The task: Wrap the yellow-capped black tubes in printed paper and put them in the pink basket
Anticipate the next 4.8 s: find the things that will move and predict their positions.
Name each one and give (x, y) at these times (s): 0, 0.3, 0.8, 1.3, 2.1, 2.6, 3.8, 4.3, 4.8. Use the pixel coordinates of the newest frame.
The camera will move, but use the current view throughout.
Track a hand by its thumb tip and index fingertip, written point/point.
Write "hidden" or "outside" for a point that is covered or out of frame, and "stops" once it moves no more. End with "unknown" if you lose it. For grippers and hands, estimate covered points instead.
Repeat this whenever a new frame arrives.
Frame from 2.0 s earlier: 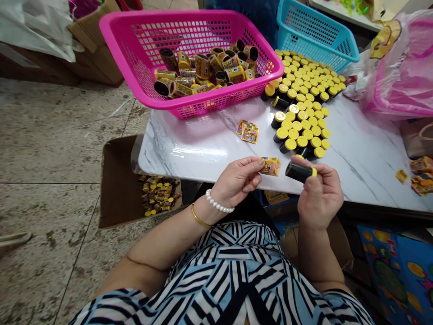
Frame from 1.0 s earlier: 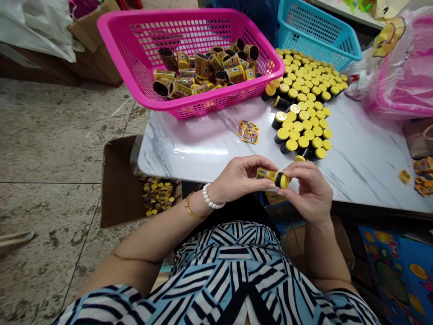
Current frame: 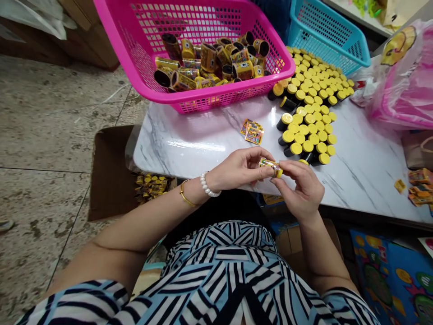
black tube with yellow cap: (272, 168) (266, 169) (267, 180) (263, 175) (264, 168) (193, 32) hidden hidden hidden
yellow printed paper sleeve: (269, 166) (264, 168) (265, 179) (262, 174) (263, 168) (195, 35) hidden hidden hidden
yellow printed paper sleeve: hidden hidden hidden hidden hidden hidden (254, 136) (283, 177) (282, 181)
left hand: (279, 172)/(274, 167) (270, 178)/(273, 168) (273, 169)/(269, 172) (274, 157)/(260, 175) (277, 157)/(261, 169) (234, 71)/outside (254, 144)/(253, 146) (277, 188)/(275, 184) (276, 185)/(276, 179)
right hand: (275, 181)/(281, 165) (268, 179)/(273, 169) (271, 184)/(276, 177) (268, 178)/(270, 174) (266, 174)/(262, 173) (316, 185)/(318, 176) (296, 188)/(296, 184) (289, 174)/(282, 183) (287, 179)/(279, 187)

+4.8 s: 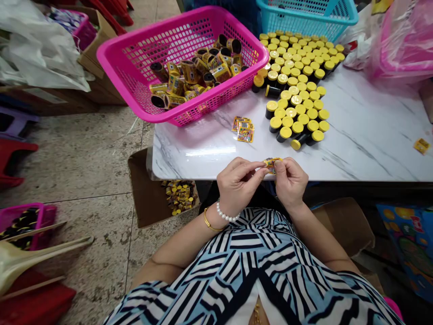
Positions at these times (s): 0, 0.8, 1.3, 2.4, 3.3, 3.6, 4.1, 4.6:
black tube with yellow cap: (298, 142) (298, 144) (286, 157) (268, 166) (261, 160) (257, 159) stops
yellow printed paper sleeve: (272, 164) (258, 163) (259, 157) (262, 164) (259, 159) (257, 159) stops
left hand: (265, 169)/(265, 164) (260, 161)/(258, 163) (260, 155)/(255, 157) (272, 167)/(268, 159) (268, 155)/(265, 159) (265, 165)/(265, 156) (262, 164)/(263, 160) (259, 158)/(262, 158)
right hand: (277, 162)/(273, 171) (286, 145)/(301, 140) (291, 162)/(292, 151) (274, 174)/(274, 159) (273, 168)/(271, 157) (264, 165)/(269, 159) (267, 171)/(267, 161) (263, 168)/(263, 156)

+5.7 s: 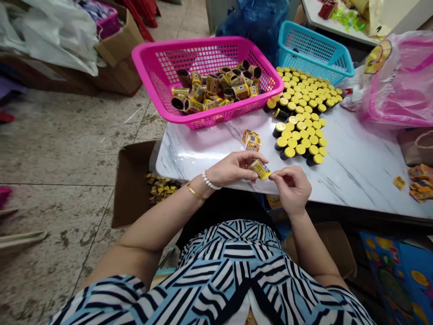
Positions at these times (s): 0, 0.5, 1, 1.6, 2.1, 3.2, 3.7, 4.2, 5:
black tube with yellow cap: (261, 170) (260, 178) (210, 87) hidden hidden hidden hidden hidden hidden
yellow printed paper sleeve: (260, 169) (259, 176) (210, 87) hidden hidden hidden hidden hidden hidden
black tube with yellow cap: (316, 160) (316, 160) (316, 160) (316, 160) (296, 168) (297, 169) (296, 168) (283, 183) (277, 185)
yellow printed paper sleeve: hidden hidden hidden (251, 144) (251, 147) (266, 189) (259, 183) (264, 179) (265, 179)
left hand: (261, 177)/(267, 164) (265, 179)/(265, 171) (222, 102)/(211, 75) (247, 153)/(246, 154) (248, 155)/(248, 155) (264, 189)/(261, 187) (259, 179)/(255, 182) (263, 174)/(260, 178) (263, 175)/(259, 179)
right hand: (271, 177)/(276, 173) (262, 185)/(264, 183) (292, 184)/(292, 181) (311, 161)/(324, 161) (295, 177)/(303, 176) (264, 190)/(263, 191) (289, 173)/(297, 163) (289, 187)/(288, 175) (275, 193)/(283, 181)

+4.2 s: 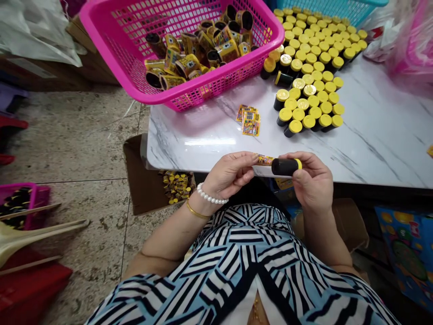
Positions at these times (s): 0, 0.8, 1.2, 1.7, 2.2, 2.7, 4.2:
black tube with yellow cap: (286, 166) (279, 169) (274, 172) (264, 169) (267, 162) (266, 159) (269, 125)
yellow printed paper sleeve: (264, 162) (266, 162) (265, 165) (262, 168) (266, 161) (267, 157) (270, 127)
left hand: (262, 157)/(260, 161) (263, 157)/(259, 162) (269, 176)/(266, 154) (271, 171)/(270, 164) (276, 159)/(272, 159) (277, 147)/(269, 161) (272, 135)/(276, 125)
right hand: (294, 170)/(293, 156) (279, 177)/(287, 163) (272, 183)/(279, 166) (272, 180)/(274, 169) (275, 173)/(276, 153) (274, 166)/(276, 157) (274, 141)/(281, 135)

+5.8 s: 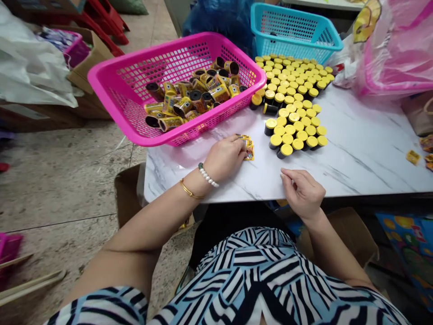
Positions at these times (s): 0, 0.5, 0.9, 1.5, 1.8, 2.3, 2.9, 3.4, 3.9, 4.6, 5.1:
black tube with yellow cap: (286, 151) (286, 151) (286, 151) (286, 151) (286, 151) (286, 151) (286, 151) (286, 151) (287, 150) (287, 154) (270, 152)
yellow printed paper sleeve: (247, 147) (248, 146) (247, 146) (270, 157) (271, 156) (267, 159) (260, 159) (263, 157) (259, 161) (254, 151) (255, 148)
left hand: (244, 152)/(244, 154) (248, 151)/(247, 150) (249, 148)/(249, 152) (262, 155)/(256, 154) (266, 161)/(263, 157) (264, 161)/(262, 162) (260, 159)/(257, 162) (258, 158)/(258, 158) (263, 161)/(258, 165) (257, 146)/(252, 152) (254, 140)/(250, 149)
right hand: (285, 177)/(282, 171) (280, 171)/(277, 167) (277, 172)/(274, 169) (273, 156)/(274, 155) (270, 158)/(274, 156) (270, 162)/(270, 158) (276, 161)/(283, 166) (266, 161)/(267, 169) (283, 154)/(292, 159) (288, 158)/(296, 147) (272, 157)/(276, 145)

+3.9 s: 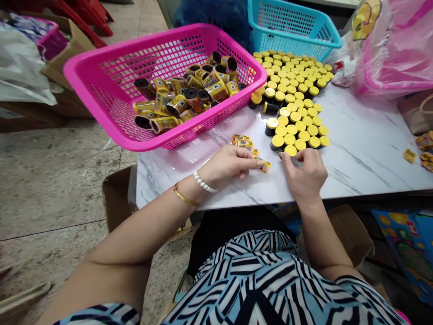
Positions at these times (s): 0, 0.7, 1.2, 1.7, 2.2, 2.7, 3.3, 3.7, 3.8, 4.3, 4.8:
black tube with yellow cap: (289, 152) (290, 156) (273, 154) (271, 155) (259, 157) (260, 156) (257, 154) hidden hidden hidden hidden
yellow printed paper sleeve: (262, 164) (257, 154) (258, 151) (265, 154) (255, 157) (257, 155) (255, 153) hidden hidden hidden hidden
yellow printed paper sleeve: hidden hidden hidden hidden hidden hidden hidden (250, 159) (250, 159) (250, 157) (247, 173)
left hand: (267, 164)/(261, 169) (260, 149)/(255, 155) (257, 142)/(252, 151) (262, 154)/(263, 137) (267, 169)/(267, 156) (267, 159)/(264, 155) (258, 143)/(255, 146) (211, 112)/(184, 78) (222, 121)/(203, 100) (214, 129)/(208, 126) (244, 168)/(240, 171)
right hand: (285, 156)/(295, 161) (293, 161)/(300, 149) (276, 160)/(280, 147) (273, 166)/(279, 150) (269, 167)/(271, 154) (266, 165)/(267, 151) (265, 171)/(271, 145) (292, 168)/(293, 156) (289, 173)/(287, 165) (252, 162)/(253, 163) (258, 177)/(258, 157)

